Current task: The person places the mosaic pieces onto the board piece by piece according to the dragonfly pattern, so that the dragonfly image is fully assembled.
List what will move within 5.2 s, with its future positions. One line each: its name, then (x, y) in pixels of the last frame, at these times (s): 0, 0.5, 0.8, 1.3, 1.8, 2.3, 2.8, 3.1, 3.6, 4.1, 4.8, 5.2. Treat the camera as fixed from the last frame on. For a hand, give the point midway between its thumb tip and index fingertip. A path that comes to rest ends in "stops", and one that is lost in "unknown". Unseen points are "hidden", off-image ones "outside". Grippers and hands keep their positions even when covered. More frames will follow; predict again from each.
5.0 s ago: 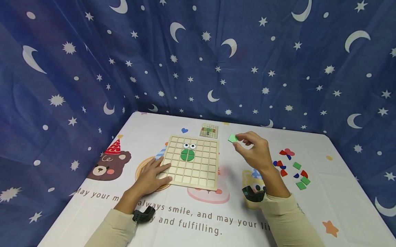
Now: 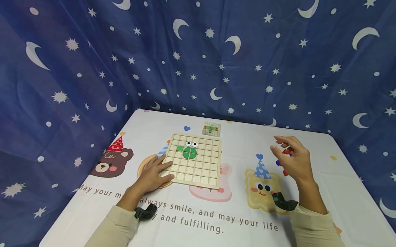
green square tile: (300, 165) (300, 165) (300, 165) (300, 165) (299, 165) (303, 166) (302, 154) (291, 147) (265, 138) (235, 136) (206, 142) (192, 145)
right hand: (273, 142) (296, 145) (304, 150) (305, 162) (303, 167) (307, 165) (304, 153) (294, 146) (268, 138) (238, 137) (207, 143) (193, 145)

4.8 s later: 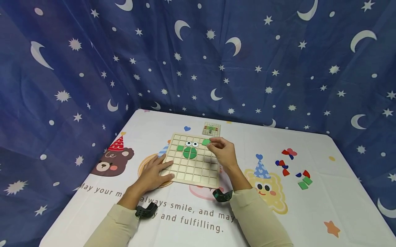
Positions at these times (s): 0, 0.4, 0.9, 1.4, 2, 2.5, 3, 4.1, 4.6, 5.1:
green square tile: (206, 142) (192, 145) (181, 148) (179, 151) (178, 153) stops
right hand: (208, 143) (194, 145) (182, 148) (179, 151) (180, 152) (180, 152) (190, 140) (263, 139) (282, 144) (282, 154)

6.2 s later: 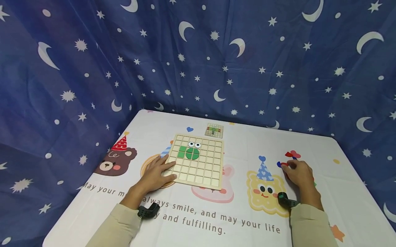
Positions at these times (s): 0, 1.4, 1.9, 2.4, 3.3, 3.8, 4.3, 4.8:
red quarter-circle tile: (283, 165) (264, 135) (232, 133) (209, 133) (183, 139) (178, 144) (175, 147) (176, 148)
right hand: (285, 165) (266, 136) (232, 134) (209, 134) (183, 139) (177, 143) (175, 146) (176, 142)

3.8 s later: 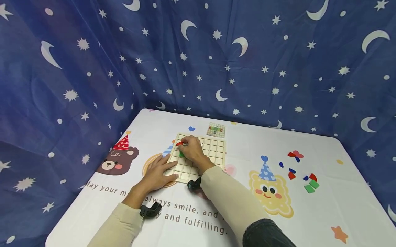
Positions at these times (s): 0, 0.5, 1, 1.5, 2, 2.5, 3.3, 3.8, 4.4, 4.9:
right hand: (179, 143) (177, 146) (178, 142) (184, 134) (208, 138) (252, 143) (298, 149) (295, 164) (291, 172) (286, 177)

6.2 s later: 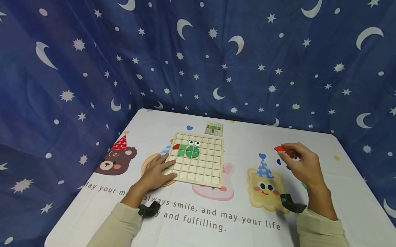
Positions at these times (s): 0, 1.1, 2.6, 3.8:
red quarter-circle tile: (280, 148) (214, 139) (175, 149) (174, 153)
right hand: (280, 149) (214, 139) (174, 149) (176, 152)

